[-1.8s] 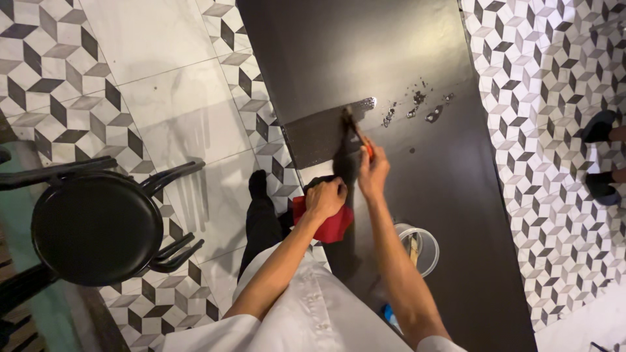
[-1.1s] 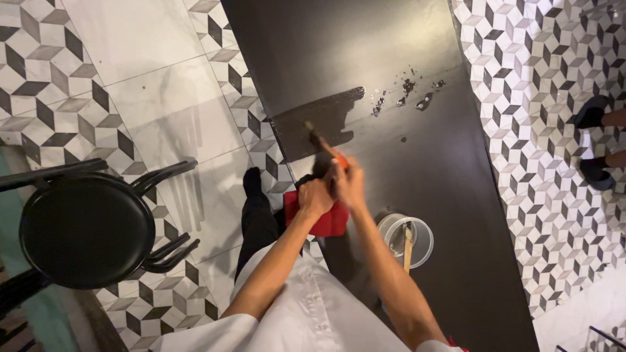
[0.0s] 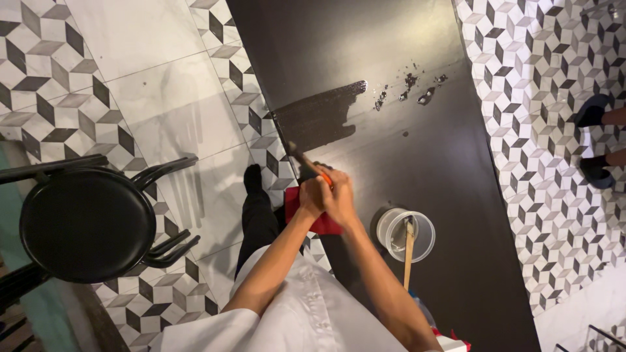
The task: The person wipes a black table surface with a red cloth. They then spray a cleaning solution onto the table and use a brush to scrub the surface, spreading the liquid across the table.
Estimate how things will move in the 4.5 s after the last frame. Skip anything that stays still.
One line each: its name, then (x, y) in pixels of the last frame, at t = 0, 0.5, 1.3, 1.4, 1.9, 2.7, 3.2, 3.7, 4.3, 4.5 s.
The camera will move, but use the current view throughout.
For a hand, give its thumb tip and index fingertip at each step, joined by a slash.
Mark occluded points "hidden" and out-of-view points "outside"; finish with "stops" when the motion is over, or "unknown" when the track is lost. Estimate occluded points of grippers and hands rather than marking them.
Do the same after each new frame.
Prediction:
brush with orange-tipped wooden handle: (310, 164) (323, 154) (368, 137) (351, 143) (376, 135) (374, 138) (358, 147) (386, 131) (406, 127) (419, 118)
red cloth: (313, 210) (314, 209) (316, 209) (317, 207) (321, 203) (321, 198) (322, 197) (326, 196) stops
left hand: (334, 184)/(329, 181) (335, 182)/(330, 182) (341, 181)/(336, 181) (344, 182)/(340, 180) (351, 177)/(345, 179) (355, 177)/(350, 177) (357, 180)/(354, 175) (360, 174)/(354, 174) stops
right hand: (320, 179)/(319, 167) (331, 169)/(331, 158) (374, 149)/(376, 141) (359, 157)/(360, 147) (384, 148)/(386, 141) (383, 151)/(383, 144) (370, 158)/(368, 151) (395, 145)/(395, 137) (415, 141)/(414, 134) (426, 133)/(425, 126)

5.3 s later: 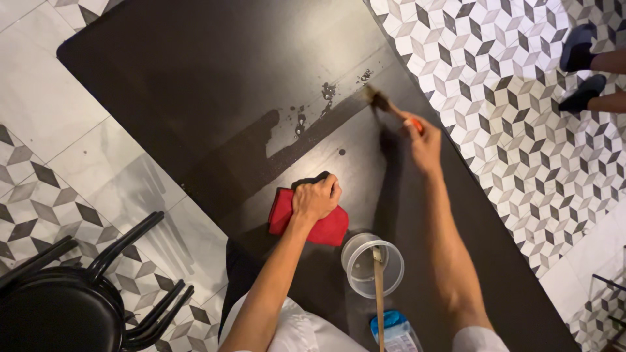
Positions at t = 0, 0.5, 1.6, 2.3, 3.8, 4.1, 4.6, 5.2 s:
brush with orange-tipped wooden handle: (394, 110) (377, 116) (392, 103) (396, 88) (347, 124) (304, 158) (351, 126) (309, 164)
left hand: (337, 182)/(331, 184) (336, 182)/(331, 183) (338, 183)/(333, 184) (338, 182)/(333, 185) (337, 185)/(333, 183) (338, 190)/(331, 187) (337, 188)/(332, 186) (346, 195)/(341, 190)
right hand: (407, 121)/(404, 115) (390, 129)/(387, 121) (402, 121)/(404, 109) (404, 107)/(405, 96) (357, 141)/(358, 128) (322, 174)/(321, 164) (363, 140)/(363, 130) (326, 177)/(322, 168)

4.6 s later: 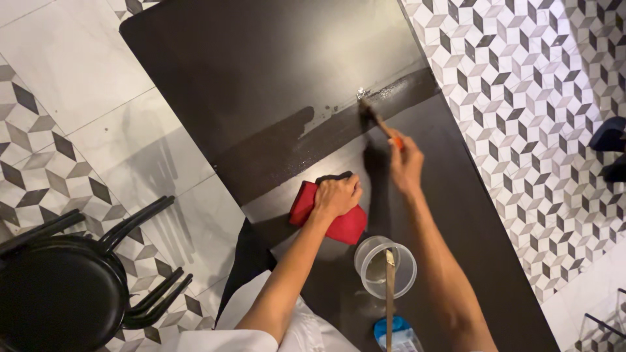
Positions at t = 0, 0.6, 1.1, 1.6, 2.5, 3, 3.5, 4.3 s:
brush with orange-tipped wooden handle: (382, 125) (340, 156) (406, 118) (326, 165) (382, 125) (440, 92) (402, 101) (436, 81)
red cloth: (329, 211) (335, 214) (333, 219) (335, 223) stops
left hand: (360, 184)/(355, 182) (365, 193)/(360, 188) (365, 194)/(360, 192) (365, 200)/(361, 193) (361, 194)/(356, 193) stops
right hand: (393, 139)/(393, 130) (354, 171)/(351, 162) (415, 135)/(416, 127) (341, 180)/(339, 167) (394, 142)/(391, 133) (446, 107)/(448, 100) (410, 119)/(413, 107) (439, 96)/(443, 88)

